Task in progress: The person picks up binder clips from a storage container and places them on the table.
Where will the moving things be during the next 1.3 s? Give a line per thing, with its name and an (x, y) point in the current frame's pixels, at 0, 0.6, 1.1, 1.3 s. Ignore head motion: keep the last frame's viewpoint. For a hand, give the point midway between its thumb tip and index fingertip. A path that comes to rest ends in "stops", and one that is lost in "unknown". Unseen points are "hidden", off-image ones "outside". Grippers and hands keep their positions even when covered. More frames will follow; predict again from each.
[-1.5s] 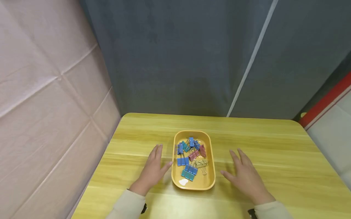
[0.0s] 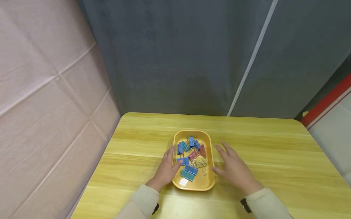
right hand: (214, 158) (207, 157) (200, 159) (197, 162)

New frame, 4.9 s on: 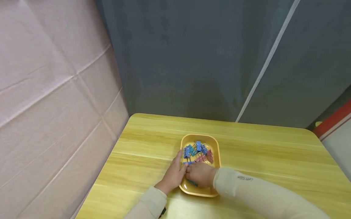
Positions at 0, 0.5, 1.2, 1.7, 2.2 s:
large teal binder clip: (192, 182) (193, 182) (194, 179) (196, 175) (206, 162)
right hand: (193, 182) (193, 183) (191, 181) (194, 176) (204, 163)

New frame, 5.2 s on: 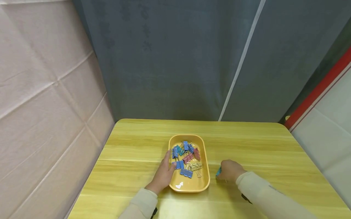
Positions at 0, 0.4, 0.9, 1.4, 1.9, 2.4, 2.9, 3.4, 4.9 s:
right hand: (222, 178) (221, 179) (219, 181) (219, 181) (219, 181) (218, 181) (219, 176) (219, 163) (196, 164)

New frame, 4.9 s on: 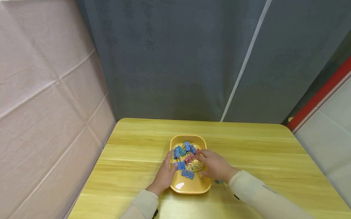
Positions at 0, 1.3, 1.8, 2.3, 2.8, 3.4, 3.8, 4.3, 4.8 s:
right hand: (198, 165) (190, 174) (189, 176) (188, 177) (186, 176) (184, 175) (186, 177) stops

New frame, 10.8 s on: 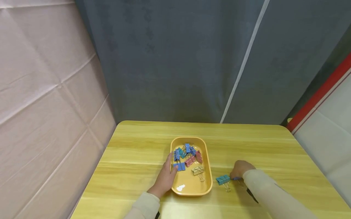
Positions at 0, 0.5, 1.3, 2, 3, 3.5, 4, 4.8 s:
right hand: (237, 179) (236, 181) (236, 183) (236, 183) (223, 165) (210, 159) (201, 162) (194, 162)

